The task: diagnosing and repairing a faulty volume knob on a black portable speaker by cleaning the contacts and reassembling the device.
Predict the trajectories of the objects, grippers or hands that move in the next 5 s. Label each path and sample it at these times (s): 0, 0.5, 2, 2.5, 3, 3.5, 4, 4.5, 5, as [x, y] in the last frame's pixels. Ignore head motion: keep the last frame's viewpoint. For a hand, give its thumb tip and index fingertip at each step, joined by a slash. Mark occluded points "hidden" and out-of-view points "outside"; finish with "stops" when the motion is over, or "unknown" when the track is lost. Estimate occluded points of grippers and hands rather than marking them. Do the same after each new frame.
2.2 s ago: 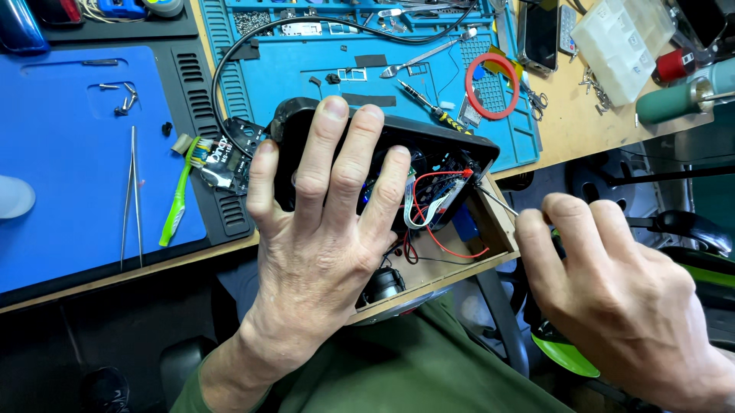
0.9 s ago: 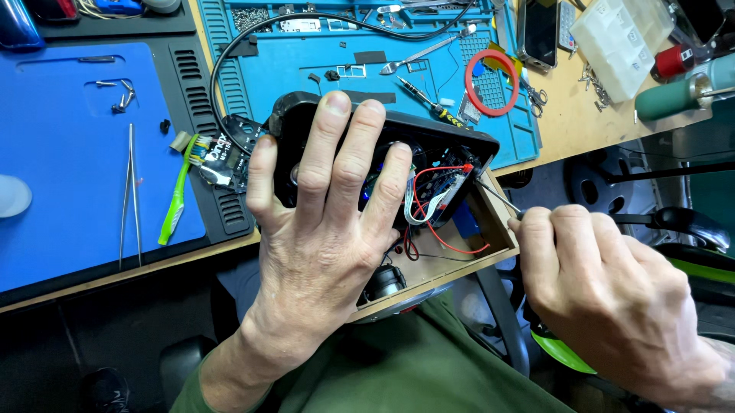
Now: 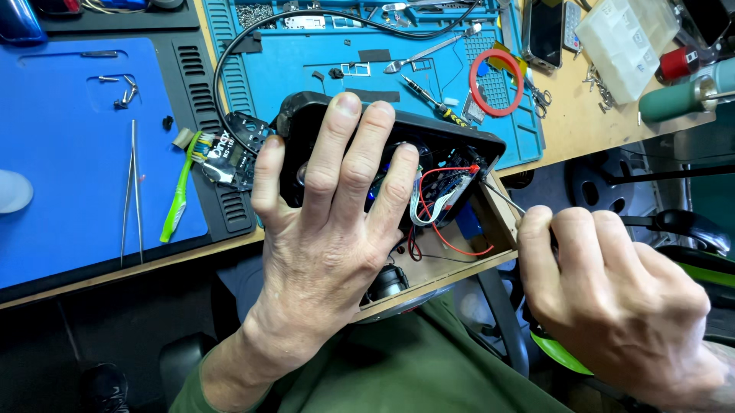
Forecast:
black plastic speaker top panel with circuit boards: [390, 159] [392, 159] [405, 165] [443, 173] [415, 170] [400, 167] [402, 163] [380, 163] [380, 163]
dark-handled screwdriver: [540, 225] [541, 226] [547, 238] [559, 161] [469, 134] [463, 127] [471, 131] [482, 135] [482, 135]
left hand: [394, 160]/[408, 151] [395, 157]/[410, 150] [400, 184]/[418, 156] [296, 198]/[285, 164] [109, 102]/[90, 105] [99, 100]/[93, 114] [563, 300]/[521, 306] [576, 342]/[538, 336] [529, 354]/[505, 330]
right hand: [535, 213]/[554, 243] [535, 204]/[563, 252] [528, 234]/[585, 281] [546, 170]/[550, 167] [472, 139]/[459, 130] [459, 131]/[461, 114] [489, 136]/[489, 138] [576, 333]/[553, 312] [530, 340]/[517, 327]

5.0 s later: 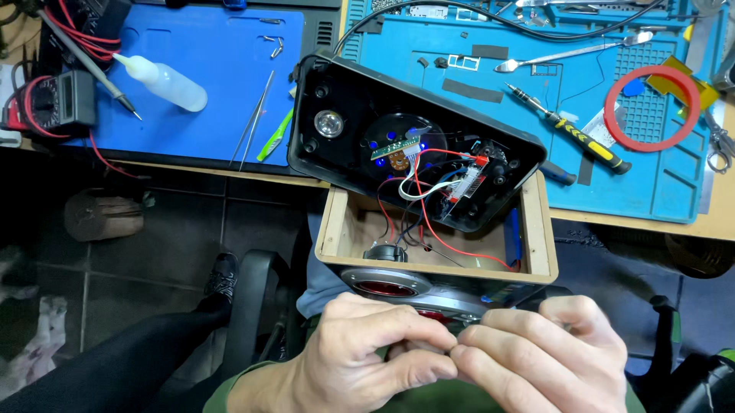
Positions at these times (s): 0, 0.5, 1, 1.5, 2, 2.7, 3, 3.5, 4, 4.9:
left hand: [451, 371]/[451, 344] [427, 232]/[397, 250] [464, 217]/[436, 227] [466, 211]/[426, 230] [464, 208]/[424, 235] [455, 213]/[438, 221] [458, 214]/[428, 227] [456, 217]/[432, 227] [459, 220]/[425, 231] [447, 211]/[421, 230]
right hand: [461, 361]/[462, 346] [473, 272]/[482, 254] [534, 227]/[531, 229] [541, 169]/[554, 119] [535, 162]/[543, 115] [519, 201]/[518, 101] [469, 221]/[487, 99] [466, 220]/[485, 99] [462, 223]/[486, 98] [468, 216]/[485, 98]

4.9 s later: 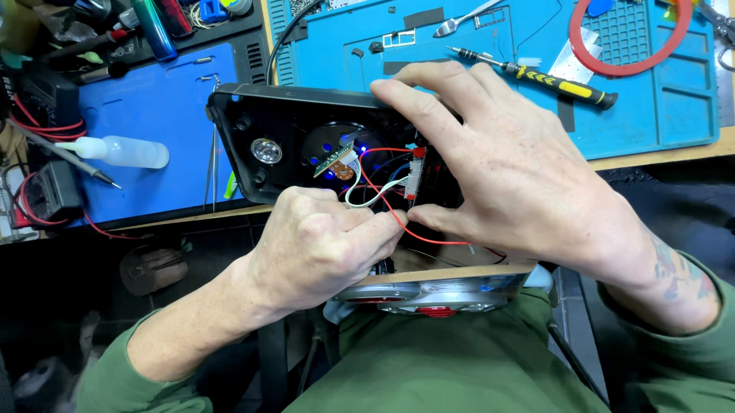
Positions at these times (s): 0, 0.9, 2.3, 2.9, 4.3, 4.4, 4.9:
left hand: [393, 210]/[370, 238] [374, 206]/[364, 241] [367, 208]/[369, 238] [365, 205]/[370, 232] [377, 206]/[365, 235] [360, 207]/[371, 231] [375, 210]/[371, 230]
right hand: [419, 210]/[382, 86] [427, 218]/[360, 94] [425, 222]/[359, 94] [422, 221]/[359, 92] [419, 223]/[357, 92] stops

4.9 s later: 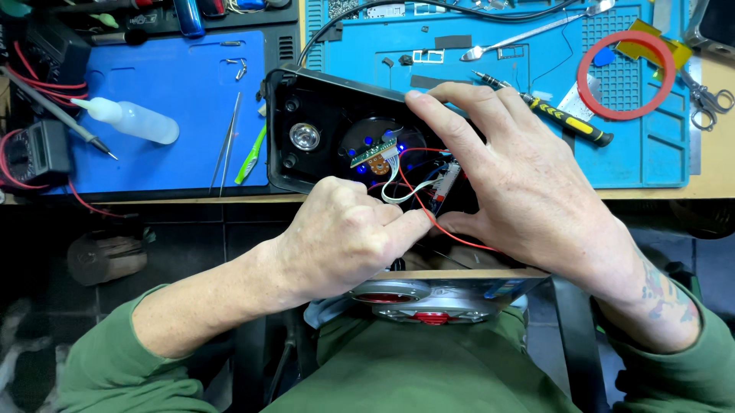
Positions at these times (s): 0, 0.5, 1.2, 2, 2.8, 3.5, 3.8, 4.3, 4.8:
left hand: [405, 208]/[400, 226] [427, 214]/[395, 229] [421, 213]/[402, 222] [430, 220]/[400, 227] [424, 209]/[399, 234] [437, 222]/[408, 227] [430, 212]/[404, 232] [433, 216]/[402, 232] [412, 225]/[389, 236]
right hand: [438, 227]/[416, 95] [444, 216]/[415, 93] [449, 217]/[412, 91] [453, 209]/[413, 93] [440, 216]/[415, 95] [440, 215]/[417, 95] [445, 216]/[419, 95] [444, 217]/[417, 95] [470, 204]/[462, 76]

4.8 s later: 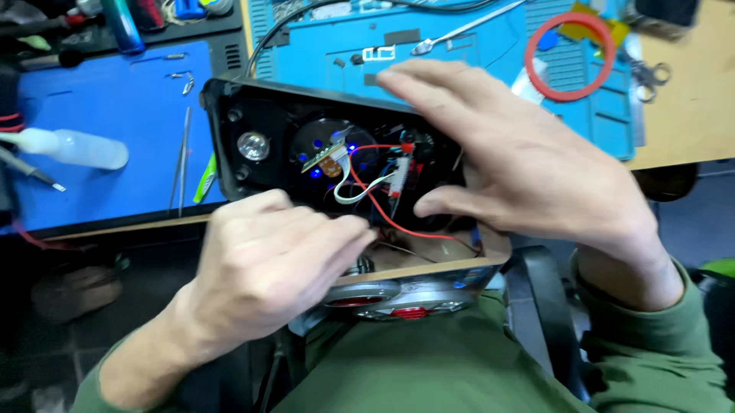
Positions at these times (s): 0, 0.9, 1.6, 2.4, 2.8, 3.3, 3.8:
black plastic speaker top panel with circuit boards: [335, 154] [324, 142] [290, 147] [280, 147] [282, 147] [272, 153] [269, 157]
dark-handled screwdriver: hidden [547, 141] [406, 268] [397, 265] [402, 265] [393, 268] [400, 261]
left hand: [367, 224]/[346, 238] [252, 147]/[242, 143] [239, 152]/[231, 152] [238, 149]/[230, 159] stops
right hand: [427, 196]/[399, 70] [553, 150]/[549, 129] [437, 296]/[417, 276] [420, 279]/[402, 273] [424, 282]/[401, 270] [411, 287]/[391, 271] [432, 278]/[404, 254]

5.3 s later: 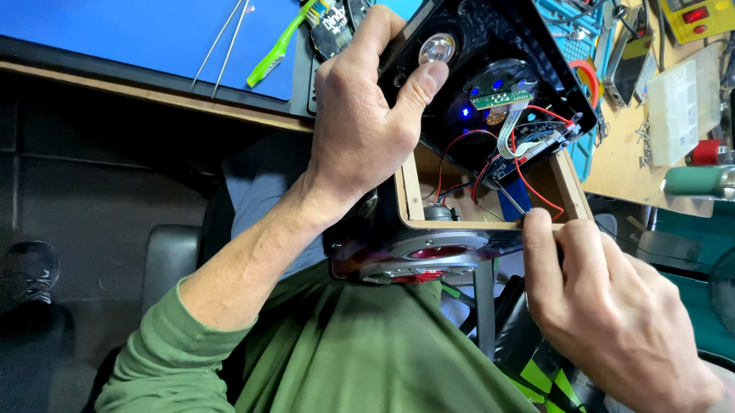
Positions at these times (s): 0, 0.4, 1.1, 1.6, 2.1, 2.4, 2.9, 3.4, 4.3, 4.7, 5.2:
black plastic speaker top panel with circuit boards: [488, 89] [486, 90] [482, 93] [481, 96] [484, 92] [485, 93] [527, 94] [507, 99] [516, 103] [553, 104] [610, 142]
dark-handled screwdriver: [533, 223] [533, 223] [525, 220] [523, 222] [526, 224] [529, 223] [662, 238] [567, 126] [619, 105] stops
left hand: [440, 62]/[409, 65] [437, 60]/[407, 62] [433, 65]/[405, 66] [436, 62]/[401, 73] [436, 65]/[405, 69] [436, 66]/[406, 70] [473, 69]/[437, 67] [489, 73]/[433, 46] [442, 64]/[431, 39] [459, 96]/[416, 53] [573, 135]/[472, 76]
right hand: [560, 235]/[541, 204] [563, 245]/[536, 217] [558, 233]/[534, 206] [552, 217]/[535, 181] [558, 243]/[532, 221] [557, 249]/[534, 205] [663, 257]/[679, 223] [576, 142]/[567, 131] [595, 157]/[565, 121] [658, 161]/[631, 113] [700, 197]/[685, 150]

